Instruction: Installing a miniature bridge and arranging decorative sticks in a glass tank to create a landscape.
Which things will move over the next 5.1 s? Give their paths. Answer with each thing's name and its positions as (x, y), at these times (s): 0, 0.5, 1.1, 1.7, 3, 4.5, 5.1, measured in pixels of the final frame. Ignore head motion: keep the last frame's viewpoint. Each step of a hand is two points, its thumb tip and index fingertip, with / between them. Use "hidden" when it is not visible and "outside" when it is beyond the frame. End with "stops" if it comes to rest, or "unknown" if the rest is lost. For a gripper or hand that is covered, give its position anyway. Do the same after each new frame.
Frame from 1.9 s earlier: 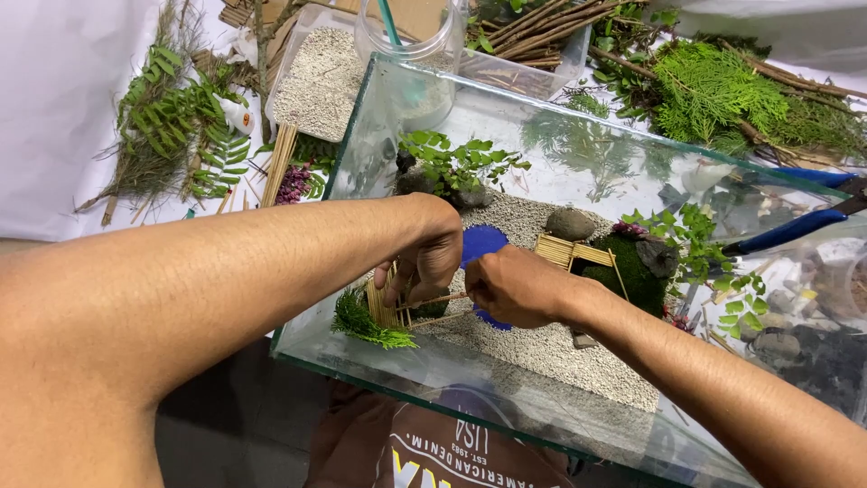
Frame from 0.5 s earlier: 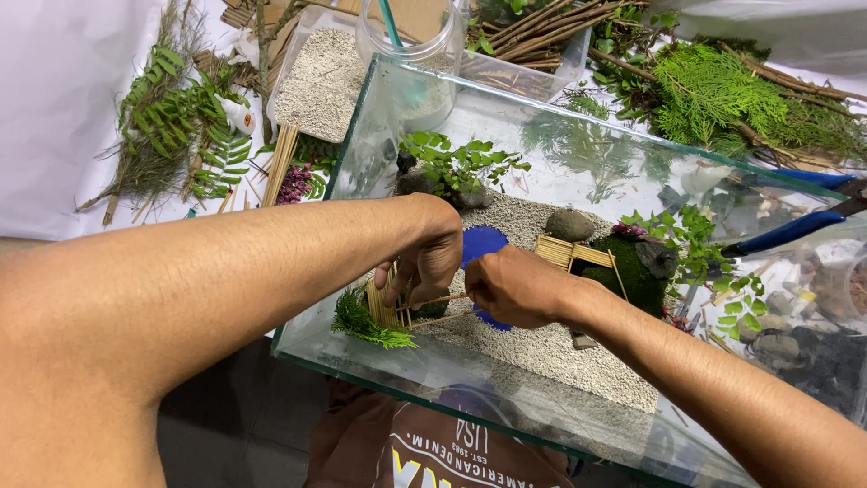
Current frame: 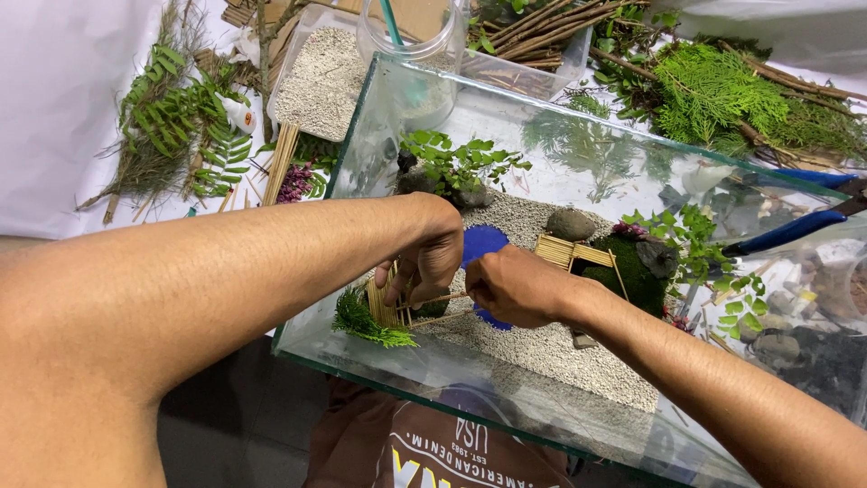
left hand: (407, 304)/(411, 308) (408, 304)/(411, 308) (407, 305)/(411, 309) (411, 303)/(409, 306) (409, 305)/(414, 302) (414, 309)/(410, 301) (433, 296)/(422, 287)

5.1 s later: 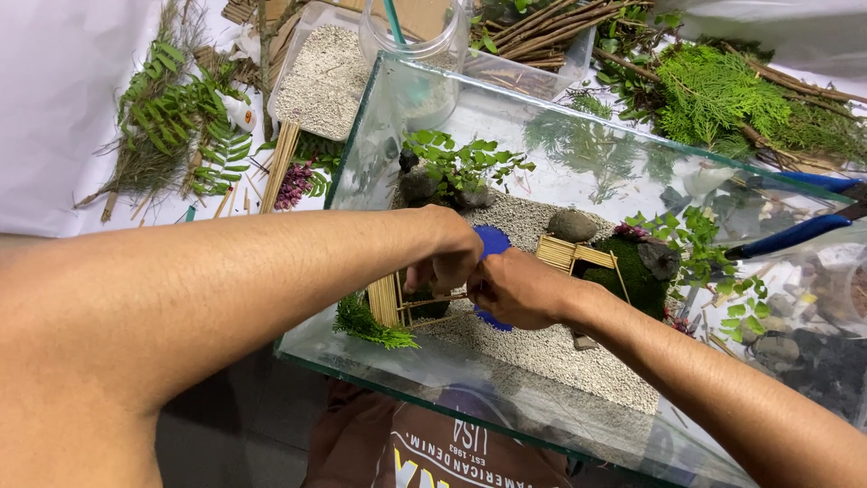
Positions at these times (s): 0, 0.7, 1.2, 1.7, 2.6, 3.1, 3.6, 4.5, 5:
left hand: (434, 296)/(423, 287) (431, 310)/(426, 292) (428, 306)/(426, 297) (432, 307)/(433, 299) stops
right hand: (477, 305)/(483, 307) (473, 298)/(478, 304) (473, 298)/(479, 304) (473, 300)/(479, 304) (490, 284)/(502, 297) (485, 284)/(497, 297) (484, 284)/(494, 296) (489, 284)/(494, 295) (481, 286)/(483, 297)

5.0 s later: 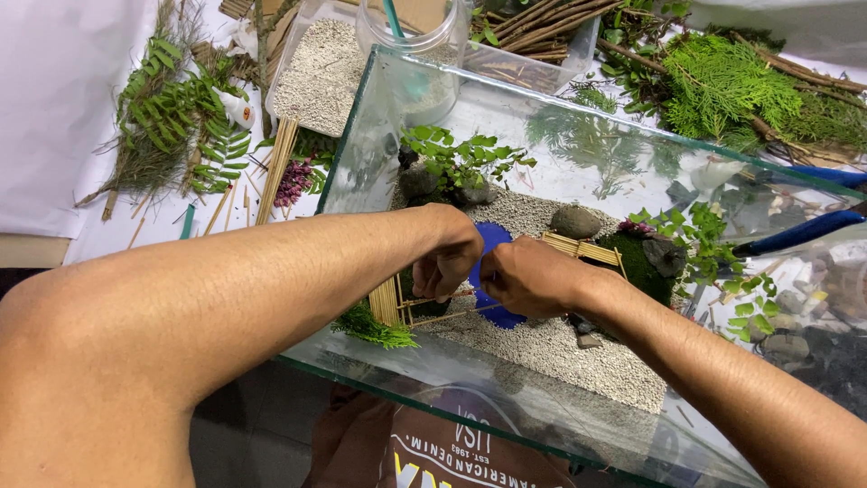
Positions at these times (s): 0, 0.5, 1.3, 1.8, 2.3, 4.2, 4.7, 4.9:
right hand: (482, 286)/(484, 296) (466, 298)/(472, 302) (491, 278)/(501, 292) unknown

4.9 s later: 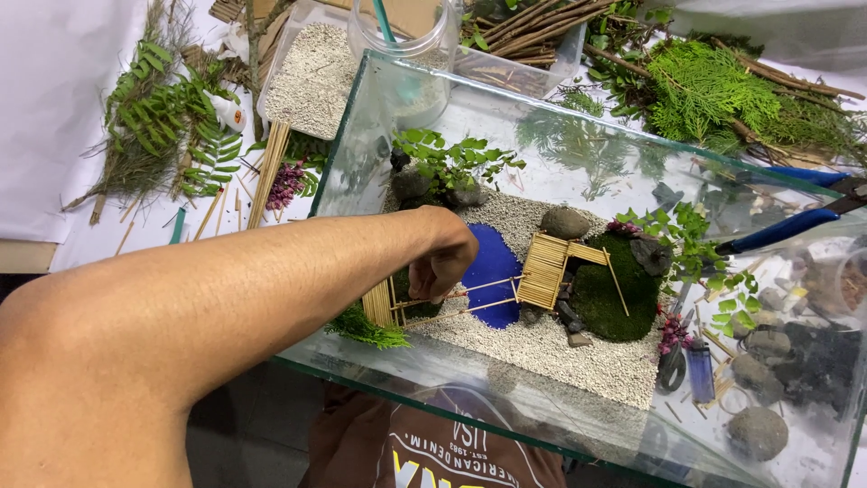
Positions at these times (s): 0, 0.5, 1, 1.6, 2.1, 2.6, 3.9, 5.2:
small white glue bottle: hidden (579, 244) (510, 292) (505, 302) (501, 304) (500, 305) (500, 305) (507, 306)

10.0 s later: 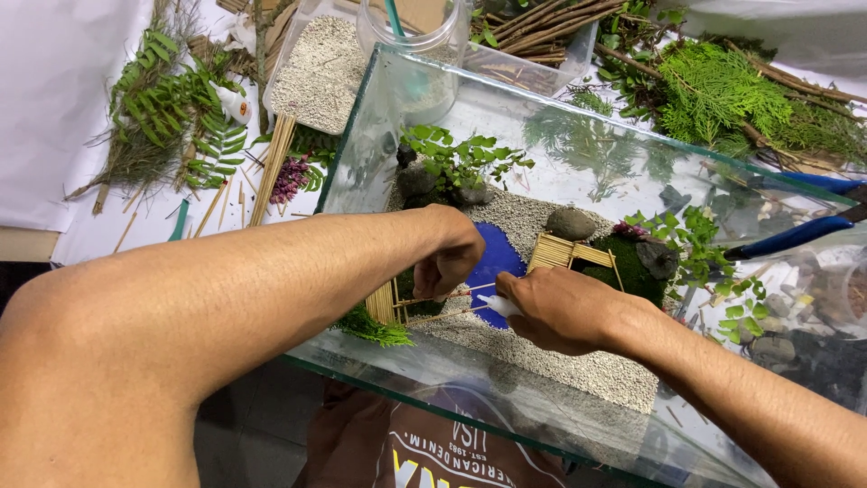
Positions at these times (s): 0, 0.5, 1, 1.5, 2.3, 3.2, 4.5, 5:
small white glue bottle: (504, 305) (495, 306) (492, 309) (492, 308) (492, 310) (498, 308) (572, 308) hidden
right hand: (515, 317)/(501, 290) (507, 321)/(498, 296) (498, 324)/(505, 313) (493, 321)/(517, 324) (496, 327)/(514, 321) (514, 317)/(509, 309) (564, 330)/(555, 310) unknown

